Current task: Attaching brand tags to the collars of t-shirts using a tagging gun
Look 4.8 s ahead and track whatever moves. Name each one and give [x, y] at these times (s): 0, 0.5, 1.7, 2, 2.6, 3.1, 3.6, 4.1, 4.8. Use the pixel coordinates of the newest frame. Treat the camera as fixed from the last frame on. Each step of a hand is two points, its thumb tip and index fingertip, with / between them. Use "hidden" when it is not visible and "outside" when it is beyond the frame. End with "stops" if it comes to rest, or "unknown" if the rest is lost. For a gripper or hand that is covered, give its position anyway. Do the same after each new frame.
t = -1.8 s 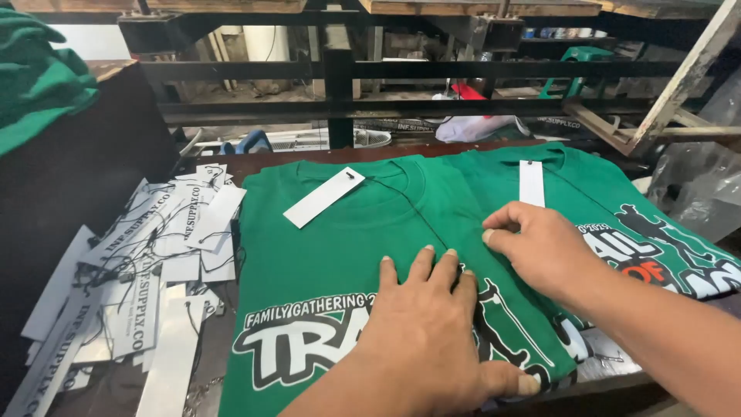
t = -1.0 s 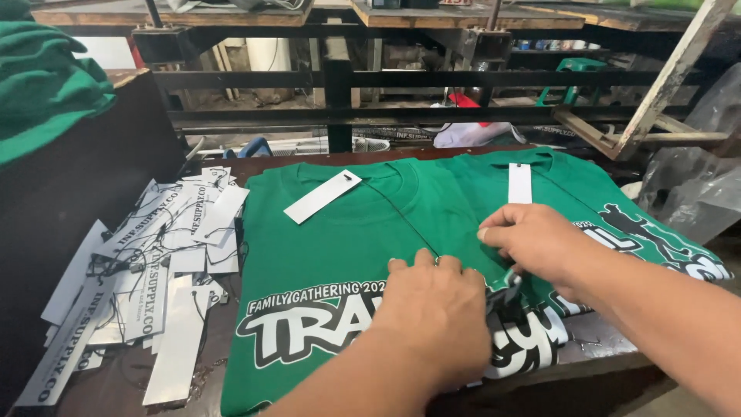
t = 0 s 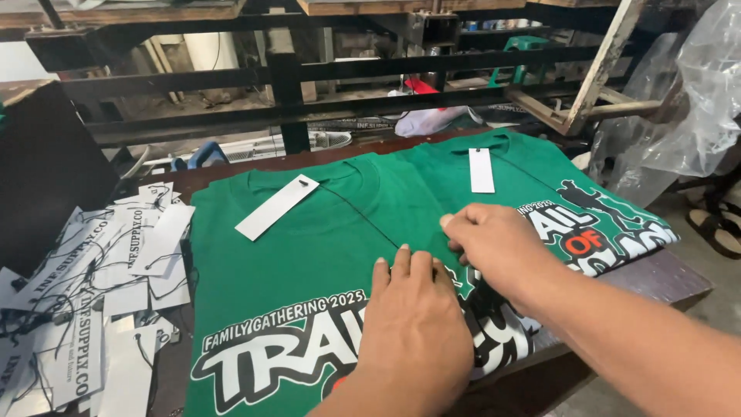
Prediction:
green printed t-shirt: [347, 272] [319, 294] [336, 264] [333, 264] [435, 230] [410, 211] [415, 205] [368, 179] [438, 139]
left hand: [442, 305]/[436, 274] [397, 247]/[383, 295] [447, 293]/[434, 259] [462, 288]/[440, 252] [590, 215]/[562, 218] [586, 201]/[570, 187] [648, 205]/[555, 194] [525, 217]/[497, 183] [270, 206]/[245, 147]
right hand: [445, 218]/[453, 247] [461, 167]/[445, 205] [403, 213]/[383, 173] [413, 208]/[392, 166] [491, 151]/[462, 107] [492, 119]/[458, 84] [501, 163]/[484, 124] [483, 143]/[472, 142] [399, 163]/[394, 116]

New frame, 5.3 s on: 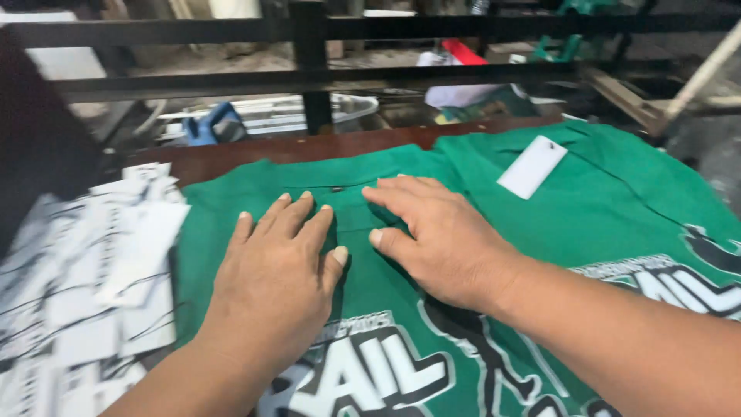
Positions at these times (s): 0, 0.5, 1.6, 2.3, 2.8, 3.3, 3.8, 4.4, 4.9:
white hang tag with black string: hidden hidden hidden hidden hidden [94, 247] [62, 234] [59, 216] [103, 219]
left hand: [336, 255]/[323, 215] [218, 291]/[178, 249] [169, 320]/[120, 299] [160, 308]/[115, 290] [188, 319]/[145, 278] [156, 303]/[129, 283] [60, 269]/[60, 284] [66, 269]/[50, 291] [97, 273]/[128, 273]
right hand: [376, 236]/[362, 194] [301, 261]/[292, 217] [293, 272]/[284, 232] [290, 272]/[283, 232] [288, 271]/[282, 234] [288, 273]/[282, 233] [286, 273]/[280, 234] [92, 325]/[58, 283] [109, 288]/[122, 286]

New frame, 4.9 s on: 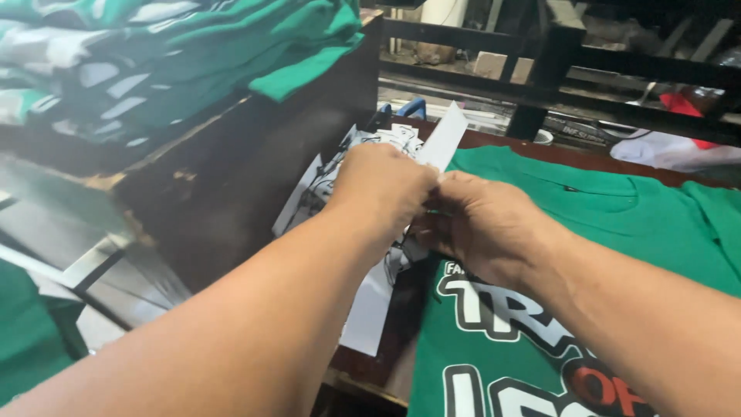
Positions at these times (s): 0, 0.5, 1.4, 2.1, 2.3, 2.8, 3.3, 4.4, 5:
white hang tag with black string: [441, 141] [484, 130] [512, 138] [517, 142] [513, 152] [530, 185] [520, 170] [487, 252] [472, 273]
left hand: [428, 173]/[429, 183] [385, 168]/[390, 175] [404, 172]/[413, 176] [430, 178]/[428, 184] [463, 176]/[446, 169] [537, 206]/[535, 186] [584, 220]/[586, 179] [600, 223]/[603, 222] [581, 227]/[580, 241]
right hand: [419, 187]/[426, 189] [478, 159]/[472, 168] [512, 159]/[504, 169] [519, 171]/[517, 175] [515, 179]/[507, 187] [567, 182]/[559, 186] [612, 185]/[606, 184] [615, 227]/[608, 216] [601, 227]/[595, 233]

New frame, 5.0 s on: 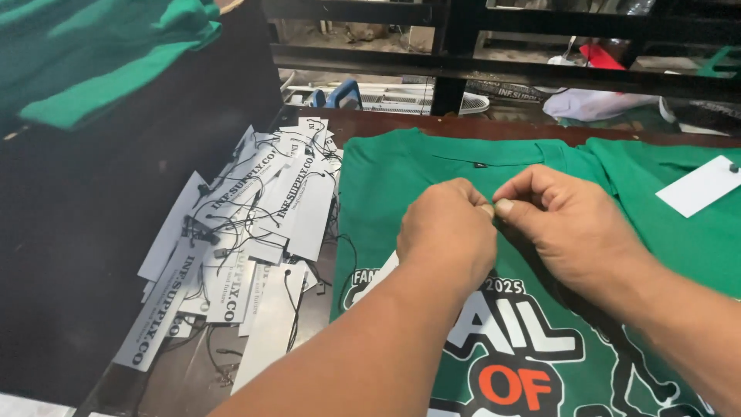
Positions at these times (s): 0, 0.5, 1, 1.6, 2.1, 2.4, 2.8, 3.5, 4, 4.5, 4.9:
left hand: [482, 208]/[482, 224] [489, 206]/[486, 212] [484, 202]/[476, 220] [473, 202]/[469, 216] [449, 187]/[446, 195] [446, 191]/[446, 200] [442, 194]/[443, 203] [425, 177]/[426, 191] [435, 195]/[434, 201] [441, 207]/[442, 219] [431, 167]/[433, 181]
right hand: [503, 205]/[498, 211] [495, 189]/[501, 217] [500, 190]/[503, 216] [501, 215]/[487, 203] [501, 187]/[498, 161] [481, 186]/[480, 169] [485, 185]/[478, 166] [472, 191]/[486, 155] [465, 200]/[477, 162] stops

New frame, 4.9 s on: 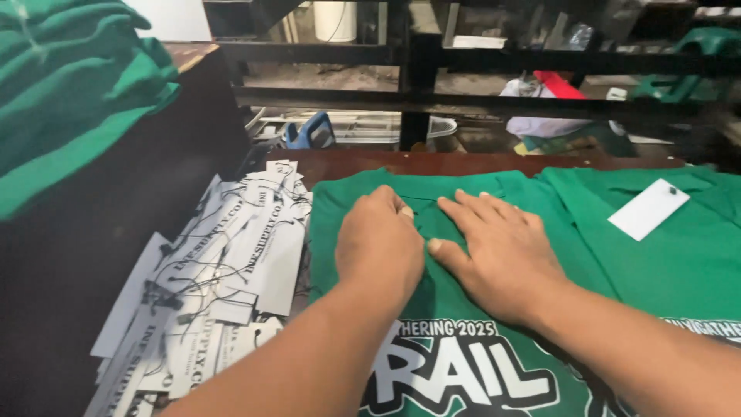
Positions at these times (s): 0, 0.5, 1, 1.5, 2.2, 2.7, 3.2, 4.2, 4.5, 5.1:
white hang tag with black string: hidden hidden hidden hidden [366, 354] [379, 341] [362, 346] [354, 355] [357, 351] hidden
left hand: [399, 210]/[402, 222] [419, 215]/[415, 222] [422, 219]/[417, 226] [416, 212]/[411, 221] [410, 194]/[411, 208] [440, 207]/[437, 216] [430, 206]/[429, 214] [446, 210]/[446, 218] [452, 216]/[449, 220] [451, 218]/[451, 216]
right hand: [433, 241]/[442, 202] [434, 242]/[442, 203] [432, 242]/[443, 203] [434, 242]/[445, 203] [452, 238]/[453, 214] [452, 236]/[454, 204] [448, 236]/[448, 204] [446, 231]/[451, 214] [461, 222]/[460, 218] [463, 218]/[464, 227]

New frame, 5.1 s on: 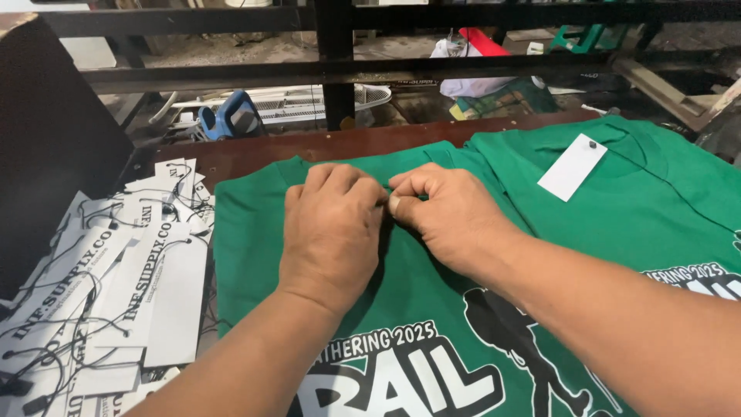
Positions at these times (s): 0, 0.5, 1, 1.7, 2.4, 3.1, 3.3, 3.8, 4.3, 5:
left hand: [377, 207]/[376, 204] [376, 209]/[375, 210] [377, 205]/[374, 211] [359, 196]/[353, 201] [353, 194]/[353, 201] [353, 189]/[353, 195] [353, 190]/[354, 194] [349, 187]/[352, 190] [346, 188]/[351, 193] [347, 188]/[348, 194]
right hand: [389, 206]/[392, 215] [391, 206]/[392, 215] [393, 203]/[393, 212] [397, 206]/[378, 189] stops

